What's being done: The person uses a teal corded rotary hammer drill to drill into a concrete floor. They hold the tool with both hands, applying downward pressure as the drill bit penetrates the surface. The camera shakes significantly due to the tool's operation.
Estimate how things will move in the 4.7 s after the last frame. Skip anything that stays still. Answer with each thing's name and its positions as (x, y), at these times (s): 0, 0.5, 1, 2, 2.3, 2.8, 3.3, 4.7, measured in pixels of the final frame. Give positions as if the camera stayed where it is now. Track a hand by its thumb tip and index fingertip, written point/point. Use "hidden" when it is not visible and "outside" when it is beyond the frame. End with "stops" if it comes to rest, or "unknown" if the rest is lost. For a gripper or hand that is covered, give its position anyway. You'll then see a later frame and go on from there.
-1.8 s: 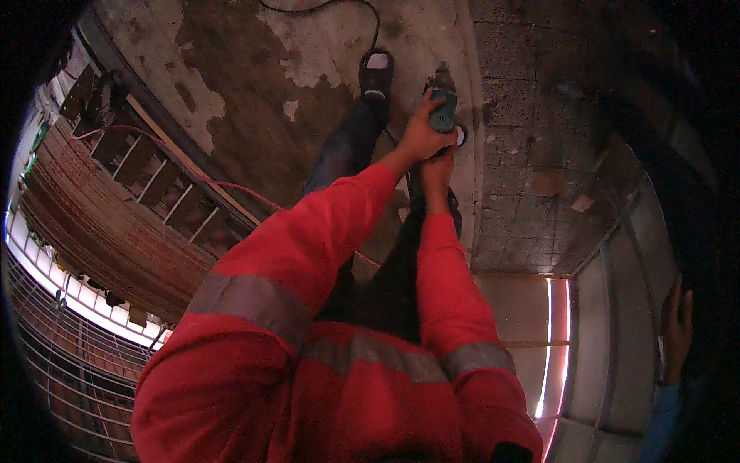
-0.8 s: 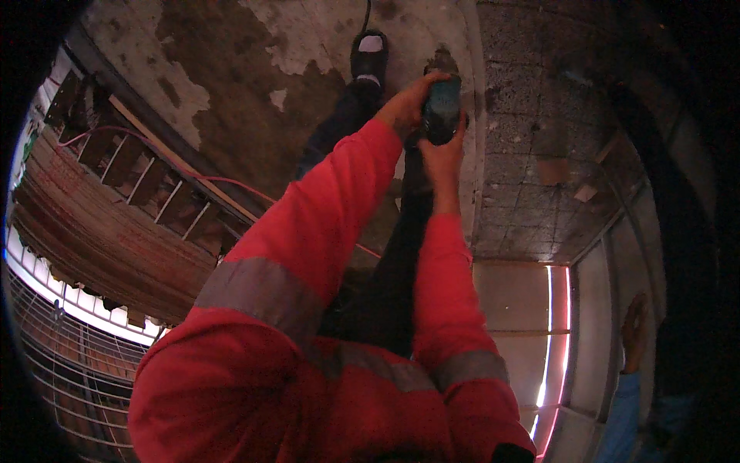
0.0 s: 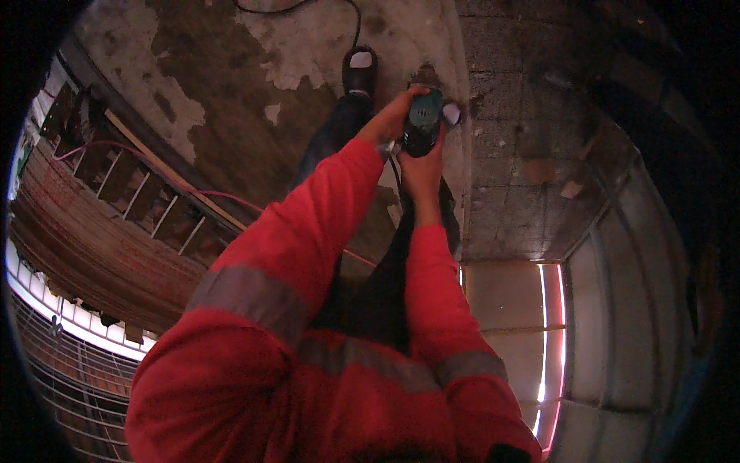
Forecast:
teal corded rotary hammer drill: (423, 113) (433, 113) (425, 110) (435, 107) (436, 104) (432, 112) (409, 142) (408, 138)
left hand: (428, 87)/(438, 100) (434, 88)/(448, 99) (428, 83)/(438, 90) (437, 78)/(449, 90) (439, 79)/(448, 90) (435, 84)/(446, 98) (417, 125)/(418, 129) (425, 138)/(413, 118)
right hand: (398, 145)/(442, 125) (411, 146)/(451, 123) (402, 139)/(443, 119) (411, 139)/(450, 117) (415, 134)/(450, 114) (407, 141)/(449, 122) (377, 186)/(416, 164) (370, 172)/(382, 158)

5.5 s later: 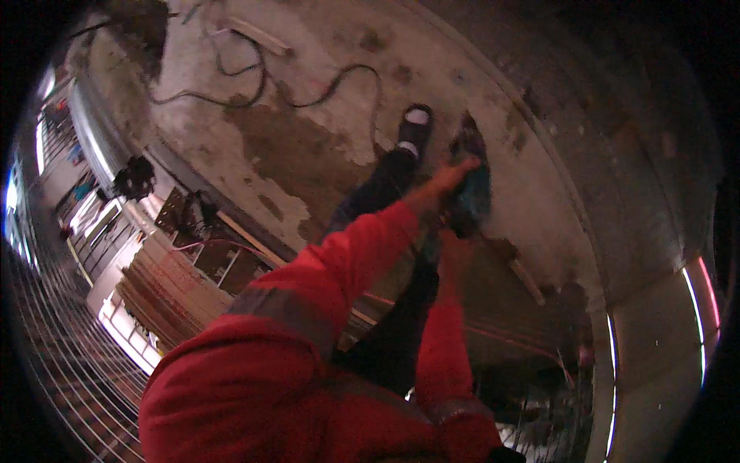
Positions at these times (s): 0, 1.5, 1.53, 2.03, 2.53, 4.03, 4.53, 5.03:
teal corded rotary hammer drill: (469, 174) (549, 294) (549, 292) (565, 300) (572, 298) (570, 288) (575, 291) (576, 291)
left hand: (476, 162)/(479, 175) (566, 284)/(557, 289) (566, 281)/(557, 286) (580, 289)/(571, 292) (587, 289)/(580, 287) (568, 314)/(576, 284) stops
right hand: (442, 226)/(455, 218) (521, 315)/(535, 302) (522, 314)/(537, 302) (542, 317)/(557, 308) (556, 311)/(566, 303) (549, 305)/(555, 299) (559, 307)/(568, 300) (560, 308)/(568, 300)

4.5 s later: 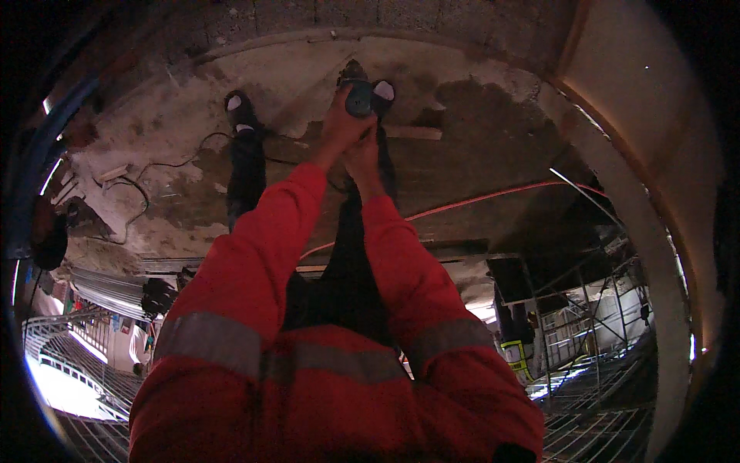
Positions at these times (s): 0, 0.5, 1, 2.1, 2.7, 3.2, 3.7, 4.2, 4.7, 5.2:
teal corded rotary hammer drill: (358, 96) (358, 96) (356, 96) (360, 95) (360, 134) (356, 138) (365, 118) (368, 106) (364, 100) (363, 99)
left hand: (375, 118)/(349, 85) (376, 119)/(349, 86) (374, 118)/(347, 86) (379, 117)/(351, 84) (386, 146)/(350, 120) (380, 140)/(348, 128) (390, 111)/(360, 113) (390, 97)/(361, 101) (387, 89)/(357, 96) (387, 88)/(359, 95)
right hand: (337, 134)/(368, 111) (338, 133)/(370, 111) (335, 136)/(367, 113) (338, 133)/(369, 112) (359, 173)/(371, 142) (374, 169)/(374, 139) (388, 148)/(384, 114) (392, 130)/(384, 96) (386, 128)/(383, 94) (383, 126)/(380, 95)

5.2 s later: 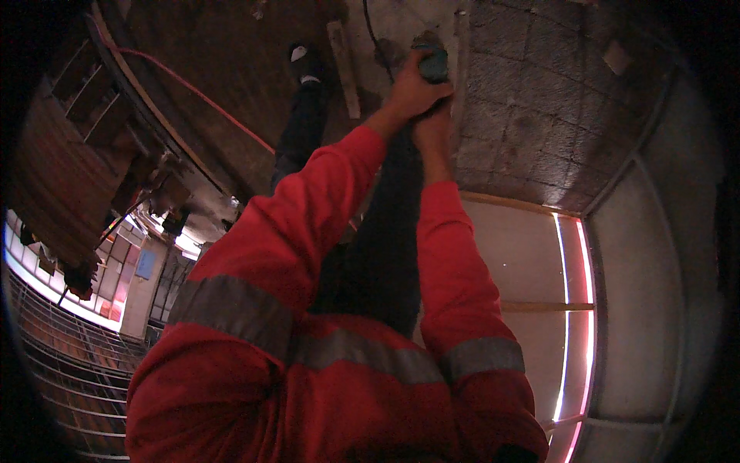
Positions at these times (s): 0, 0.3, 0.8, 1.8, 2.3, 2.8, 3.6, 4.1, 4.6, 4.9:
teal corded rotary hammer drill: (432, 63) (433, 63) (425, 64) (422, 57) (414, 53) (407, 53) (420, 56) (428, 54) stops
left hand: (453, 90)/(429, 53) (456, 90)/(428, 49) (445, 89)/(421, 56) (441, 81)/(421, 49) (427, 73)/(410, 42) (419, 73)/(404, 45) (431, 82)/(417, 47) (441, 81)/(430, 43) stops
right hand: (412, 92)/(439, 79) (416, 92)/(442, 81) (410, 94)/(439, 76) (401, 91)/(442, 70) (390, 85)/(429, 68) (387, 89)/(427, 65) (390, 81)/(420, 71) (394, 81)/(425, 69) (404, 86)/(435, 71) (408, 88)/(434, 74)

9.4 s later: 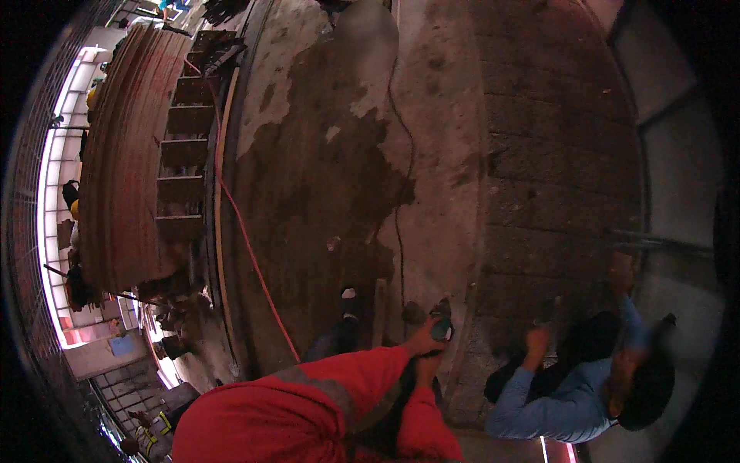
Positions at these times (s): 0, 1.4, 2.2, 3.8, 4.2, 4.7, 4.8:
left hand: (446, 346)/(441, 318) (406, 28)/(401, 12) (427, 91)/(423, 72) (447, 342)/(436, 318) stops

